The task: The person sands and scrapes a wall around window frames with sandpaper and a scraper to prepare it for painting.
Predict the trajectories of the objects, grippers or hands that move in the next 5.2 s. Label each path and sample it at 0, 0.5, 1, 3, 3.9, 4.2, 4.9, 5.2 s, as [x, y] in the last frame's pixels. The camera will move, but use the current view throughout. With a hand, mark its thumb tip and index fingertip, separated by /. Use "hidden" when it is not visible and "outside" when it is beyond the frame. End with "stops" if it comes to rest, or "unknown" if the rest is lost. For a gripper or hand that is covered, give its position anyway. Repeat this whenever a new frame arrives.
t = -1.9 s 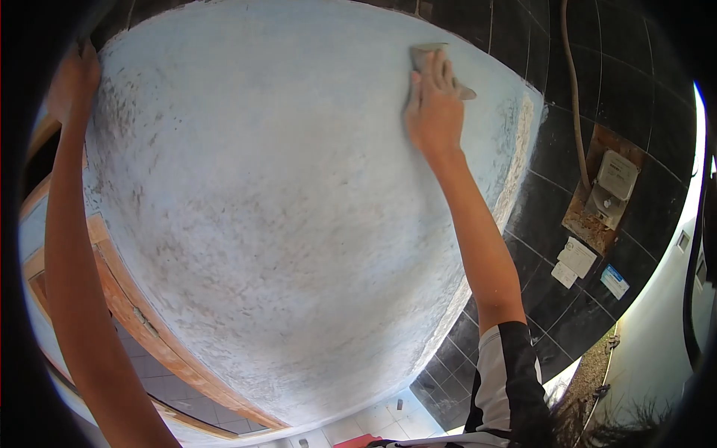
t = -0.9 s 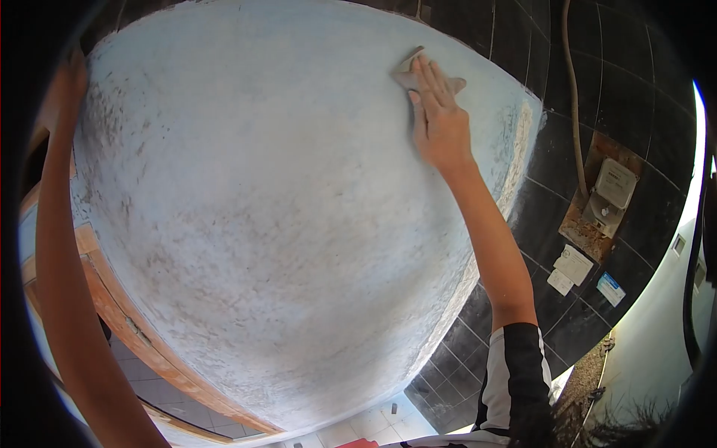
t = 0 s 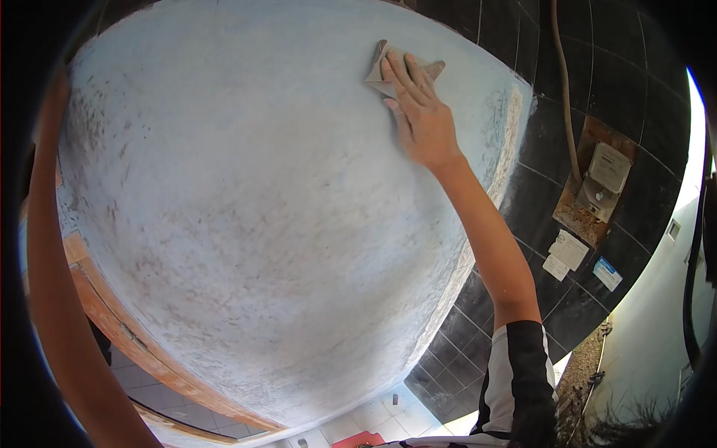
folded sandpaper sheet: [392, 69] [435, 50] [476, 52] hidden hidden outside outside outside
red plastic chair: [358, 440] [358, 440] [358, 440] [358, 440] outside outside outside outside
right hand: [399, 87]/[404, 53] [426, 70]/[435, 47] [471, 63]/[478, 58] unknown

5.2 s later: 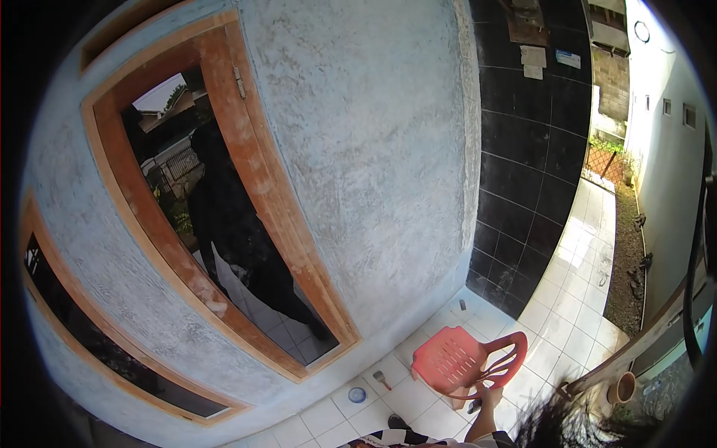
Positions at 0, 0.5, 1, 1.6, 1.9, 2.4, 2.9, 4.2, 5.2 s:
folded sandpaper sheet: [475, 404] [459, 438] outside outside outside outside outside outside [103, 160]
metal scraper with wooden handle: hidden hidden hidden hidden hidden hidden outside [83, 271] [89, 266]
red plastic chair: [459, 362] [443, 419] outside outside outside outside outside [177, 419] [177, 419]
left hand: [309, 427]/[307, 427] outside outside outside outside outside outside [84, 272]/[81, 264] [92, 267]/[86, 266]
right hand: [479, 383]/[493, 386] [461, 424]/[468, 422] outside outside outside outside outside [370, 446]/outside [103, 166]/[104, 152]

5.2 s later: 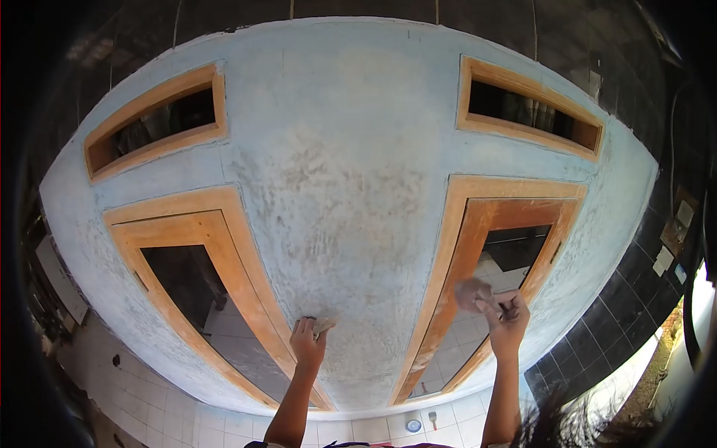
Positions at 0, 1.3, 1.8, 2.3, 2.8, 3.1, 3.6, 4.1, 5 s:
folded sandpaper sheet: [475, 296] [406, 120] [399, 104] [389, 113] [386, 124] [410, 86] [392, 116] [393, 119] [386, 143]
metal scraper with wooden handle: [322, 325] [297, 301] [295, 299] [175, 165] [196, 127] [198, 126] [200, 124] stops
left hand: [327, 327]/[316, 323] [293, 316]/[285, 305] [292, 314]/[282, 301] [181, 180]/[180, 156] [188, 148]/[187, 125] stops
right hand: [480, 308]/[493, 301] [396, 165]/[395, 117] [399, 147]/[389, 90] [396, 146]/[387, 106] [394, 150]/[389, 113] [402, 117]/[405, 78] [385, 138]/[389, 97] [384, 144]/[391, 103] [383, 164]/[392, 125]

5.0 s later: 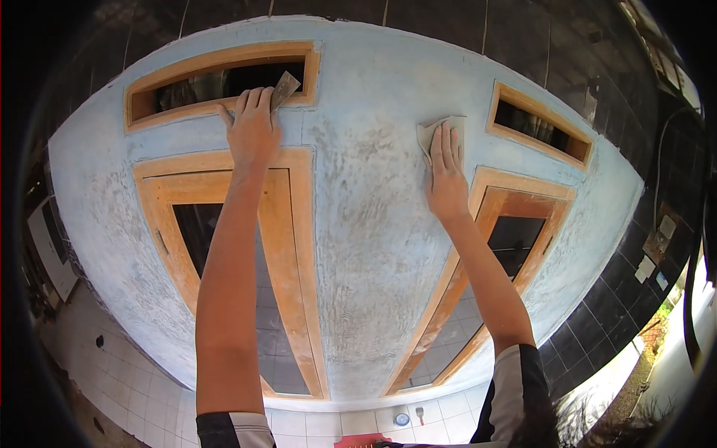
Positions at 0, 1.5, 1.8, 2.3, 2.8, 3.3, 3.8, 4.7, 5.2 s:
folded sandpaper sheet: [440, 134] [481, 66] [442, 67] [411, 67] [465, 53] [453, 51] [482, 60] [475, 72] [391, 319]
metal scraper with wooden handle: [285, 88] [282, 87] [283, 88] [283, 89] [283, 89] [283, 87] [283, 88] [279, 87] [277, 183]
left hand: [267, 110]/[269, 88] [266, 109]/[268, 88] [266, 109]/[268, 88] [265, 111]/[267, 89] [267, 110]/[268, 88] [268, 110]/[268, 89] [267, 110]/[268, 88] [266, 107]/[267, 87] [276, 202]/[288, 178]
right hand: [435, 150]/[446, 122] [466, 88]/[477, 66] [436, 85]/[450, 61] [416, 90]/[426, 62] [445, 78]/[459, 55] [440, 72]/[455, 52] [464, 83]/[479, 63] [461, 98]/[472, 73] [402, 333]/[395, 325]

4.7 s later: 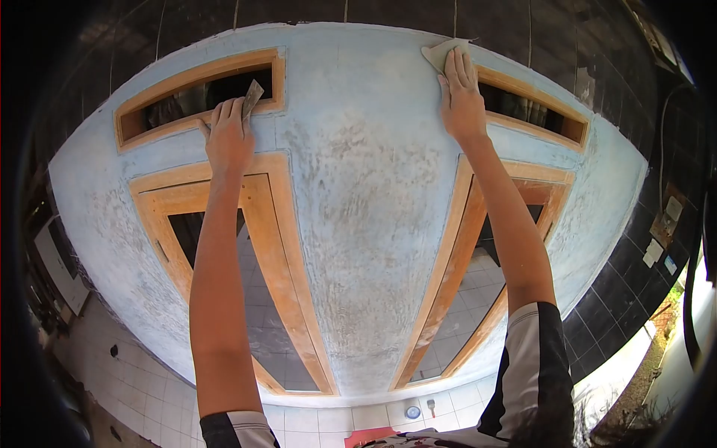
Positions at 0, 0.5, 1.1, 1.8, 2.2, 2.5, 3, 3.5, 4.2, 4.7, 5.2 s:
folded sandpaper sheet: [446, 56] [382, 315] [351, 384] [360, 336] [291, 176] [318, 107] [315, 100] [313, 103] [324, 92] [313, 81] [305, 82]
metal scraper with wooden handle: [252, 95] [249, 190] [329, 390] [382, 366] [491, 231] [591, 99] [542, 31] [530, 46] hidden hidden hidden
left hand: [241, 117]/[240, 97] [250, 208]/[260, 184] [329, 384]/[352, 382] [374, 352]/[367, 333] [297, 197]/[283, 169] [341, 116]/[339, 80] [331, 114]/[309, 87] [342, 129]/[334, 95] [343, 104]/[341, 74] [333, 92]/[324, 65] [325, 94]/[318, 66]
right hand: [434, 85]/[443, 58] [393, 329]/[387, 321] [366, 377]/[355, 376] [380, 376]/[376, 360] [482, 249]/[481, 237] [566, 103]/[567, 105] [536, 41]/[545, 42] [533, 43]/[541, 39] [533, 44]/[544, 39] [534, 45]/[543, 41] [529, 49]/[535, 43]

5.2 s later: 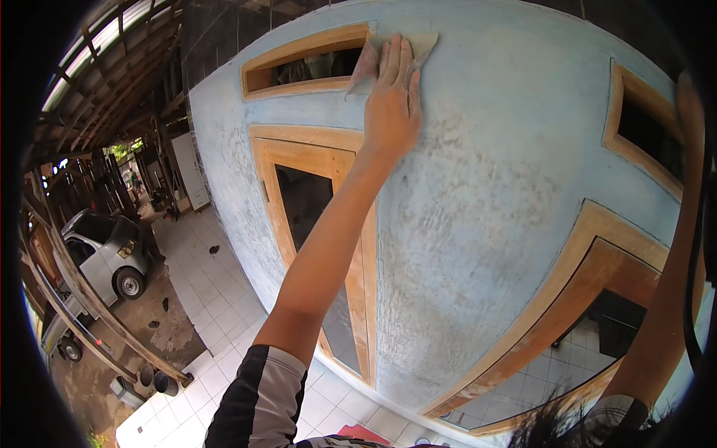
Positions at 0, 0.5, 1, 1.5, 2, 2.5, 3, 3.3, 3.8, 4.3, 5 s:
folded sandpaper sheet: [390, 59] [380, 71] [388, 61] [402, 87] [396, 75] [409, 73] [392, 23] [423, 64] [415, 101] [389, 77] [395, 97]
left hand: [414, 75]/[406, 42] [403, 84]/[392, 51] [412, 78]/[401, 49] [428, 102]/[414, 68] [420, 83]/[404, 54] [434, 79]/[417, 50] [425, 32]/[403, 9] [452, 83]/[433, 50] [440, 118]/[423, 81] [412, 94]/[400, 60] [414, 112]/[402, 74]

